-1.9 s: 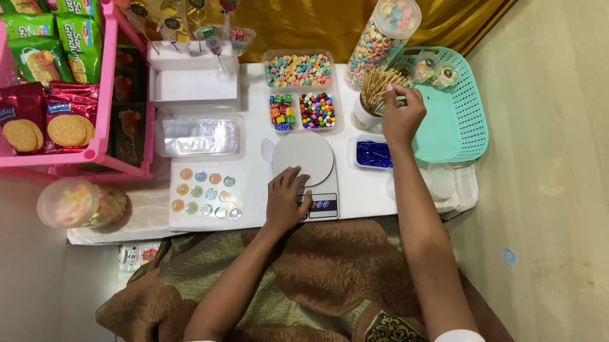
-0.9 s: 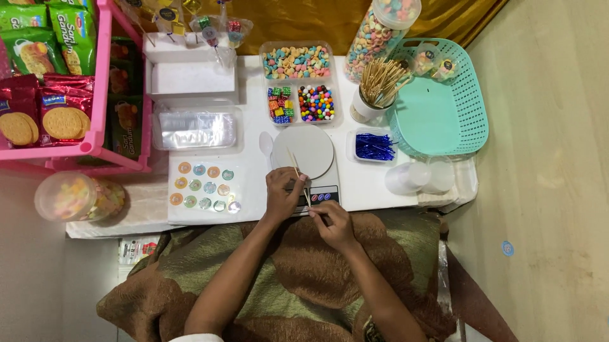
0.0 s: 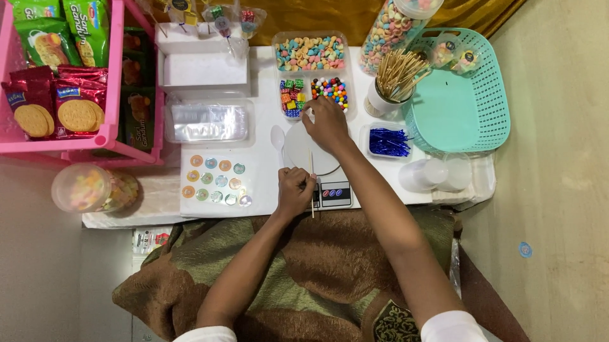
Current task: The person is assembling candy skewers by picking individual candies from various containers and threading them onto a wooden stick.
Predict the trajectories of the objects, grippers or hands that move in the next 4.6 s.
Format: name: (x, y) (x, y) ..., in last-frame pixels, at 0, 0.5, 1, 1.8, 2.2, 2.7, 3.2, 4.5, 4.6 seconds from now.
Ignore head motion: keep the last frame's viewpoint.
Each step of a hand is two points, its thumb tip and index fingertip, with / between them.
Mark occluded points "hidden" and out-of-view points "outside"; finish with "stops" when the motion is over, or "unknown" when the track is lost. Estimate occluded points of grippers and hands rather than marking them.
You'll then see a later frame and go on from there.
blue dice-shaped candy: hidden hidden (298, 110) (315, 144) (312, 145) (310, 149) (310, 152) (310, 160) (310, 160)
left hand: (313, 174)/(306, 190) (312, 176)/(306, 189) (313, 176)/(306, 189) (316, 176)/(309, 188) (317, 176)/(311, 189) (317, 173)/(310, 187) (314, 170)/(311, 187) (314, 163)/(316, 168) (315, 162)/(317, 167)
right hand: (306, 114)/(305, 111) (299, 113)/(300, 114) (298, 118)/(295, 114) (318, 140)/(312, 136) (314, 142)/(311, 138) (311, 146)/(309, 142) (311, 151)/(309, 139) (310, 160)/(308, 144) (309, 159)/(308, 144)

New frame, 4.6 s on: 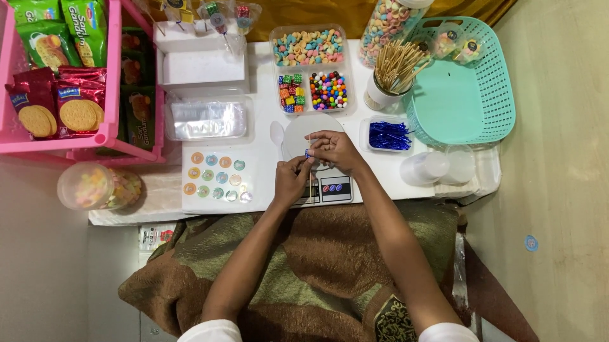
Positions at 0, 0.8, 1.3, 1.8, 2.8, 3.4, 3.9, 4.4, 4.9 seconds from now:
orange dice-shaped candy: hidden hidden hidden (289, 99) (315, 134) (312, 138) (311, 139) (311, 142) (310, 145)
right hand: (309, 154)/(308, 139) (310, 141)/(307, 137) (311, 139)/(308, 134) (289, 100)/(283, 91) (313, 142)/(312, 132) (310, 145)/(310, 133) (312, 140)/(308, 134) (311, 143)/(307, 136) (312, 148)/(308, 138)

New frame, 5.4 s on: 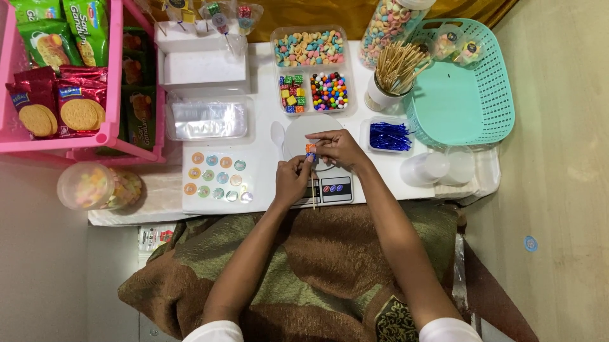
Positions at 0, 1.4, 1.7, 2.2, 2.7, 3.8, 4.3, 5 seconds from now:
yellow dice-shaped candy: (300, 92) (300, 92) (300, 92) (300, 92) (300, 92) (298, 91) (299, 94) (315, 128)
left hand: (312, 157)/(315, 163) (315, 161)/(308, 152) (316, 160)/(307, 150) (312, 154)/(313, 151) stops
right hand: (311, 152)/(309, 139) (311, 154)/(308, 139) (311, 155)/(307, 141) (310, 153)/(306, 142) (312, 151)/(307, 143) (304, 92)/(299, 84) (301, 96)/(303, 92) (316, 127)/(314, 126)

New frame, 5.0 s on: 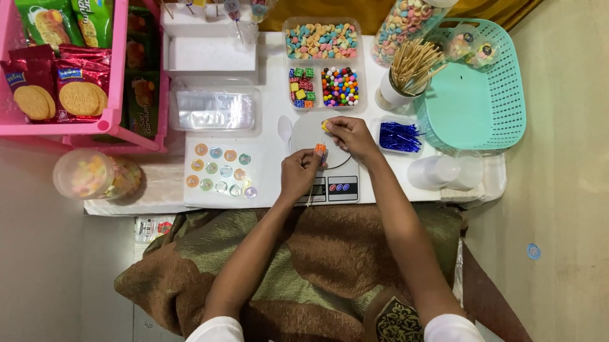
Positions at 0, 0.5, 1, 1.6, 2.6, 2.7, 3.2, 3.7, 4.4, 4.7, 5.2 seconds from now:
wooden skewer stick: (314, 175) (314, 175) (314, 173) (329, 169) (333, 165) (334, 165) (334, 166) (332, 169) (332, 172) (331, 171) (333, 186)
blue dice-shaped candy: (323, 159) (323, 159) (321, 156) (324, 154) (330, 162) (330, 162) (329, 162) (327, 162) (327, 164) (326, 165) (329, 175)
orange dice-shaped candy: (321, 148) (320, 149) (316, 147) (317, 146) (321, 155) (321, 154) (321, 154) (321, 154) (321, 156) (320, 156) (326, 165)
left hand: (322, 152)/(322, 153) (322, 154)/(322, 153) (321, 150)/(320, 151) (321, 149)/(323, 148) (325, 161)/(323, 159) (325, 162)/(323, 160) (326, 154)/(322, 156) (326, 155)/(321, 157) (328, 159)/(324, 158) (326, 161)/(323, 161) (328, 171)/(325, 170)
right hand: (327, 124)/(324, 123) (324, 129)/(318, 125) (324, 130)/(329, 117) (335, 180)/(328, 179) (332, 170)/(335, 158) (330, 169)/(334, 160) (330, 169)/(333, 160) (326, 169)/(329, 161) (325, 171)/(330, 164) (325, 172)/(331, 166) (331, 131)/(327, 120)

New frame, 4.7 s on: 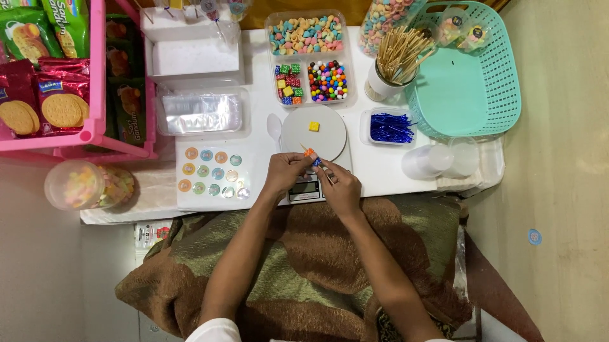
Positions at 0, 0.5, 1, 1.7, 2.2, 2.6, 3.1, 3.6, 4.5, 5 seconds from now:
wooden skewer stick: (322, 167) (325, 183) (325, 184) (323, 187) (323, 187) (322, 187) (322, 189) (323, 186) stops
blue dice-shaped candy: (317, 161) (321, 171) (322, 172) (321, 176) (322, 175) (322, 175) (322, 176) (322, 175) (320, 170) (319, 168)
orange dice-shaped candy: (310, 153) (317, 162) (318, 162) (317, 164) (318, 163) (318, 163) (318, 164) (318, 164) (315, 159) (315, 158)
yellow dice-shaped candy: (314, 126) (314, 126) (314, 135) (312, 142) (312, 146) (312, 147) (313, 144) (312, 147) stops
left hand: (316, 158)/(314, 158) (319, 167)/(316, 167) (320, 168)/(318, 168) (320, 171)/(318, 170) (320, 170)/(318, 170) (322, 169)/(318, 170) (321, 172)/(318, 171) (320, 171)/(318, 169) (320, 165)/(317, 167) (319, 163)/(317, 164)
right hand: (316, 169)/(321, 162) (320, 127)/(314, 115) (317, 138)/(315, 131) (316, 143)/(313, 139) (314, 146)/(312, 141) (314, 147)/(312, 140) (315, 143)/(312, 138) (313, 146)/(317, 143) (313, 150)/(314, 147) (313, 150)/(313, 147)

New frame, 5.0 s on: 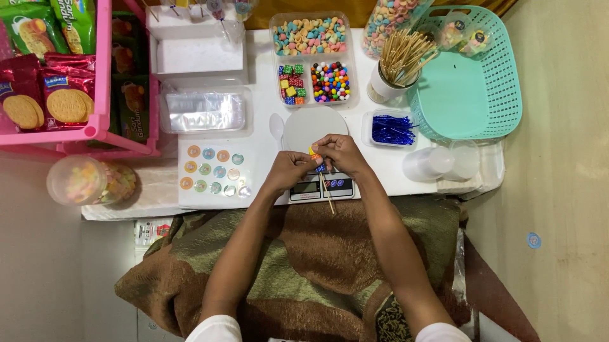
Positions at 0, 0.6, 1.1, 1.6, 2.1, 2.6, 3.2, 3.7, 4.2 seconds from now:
wooden skewer stick: (324, 182) (324, 175) (323, 175) (322, 174) (328, 169) (334, 167) (337, 159) (334, 144) (334, 145)
blue dice-shaped candy: (321, 168) (318, 162) (318, 163) (315, 163) (321, 159) (325, 157) (325, 152) (324, 144) (325, 145)
orange dice-shaped candy: (317, 158) (314, 152) (312, 154) (311, 156) (316, 151) (319, 150) (317, 147) stops
left hand: (321, 162)/(318, 164) (318, 155)/(315, 154) (319, 157)/(315, 156) (305, 155)/(299, 151) (309, 151)/(306, 141) (312, 152)/(306, 142) (309, 150)/(311, 141) (307, 152)/(307, 142) (305, 151)/(305, 138)
right hand: (315, 150)/(315, 146) (319, 172)/(323, 147) (316, 173)/(312, 149) (317, 170)/(309, 152) (315, 163)/(316, 145) (321, 163)/(325, 152) (324, 160)/(329, 149) (326, 149)/(324, 140) (323, 151)/(324, 140)

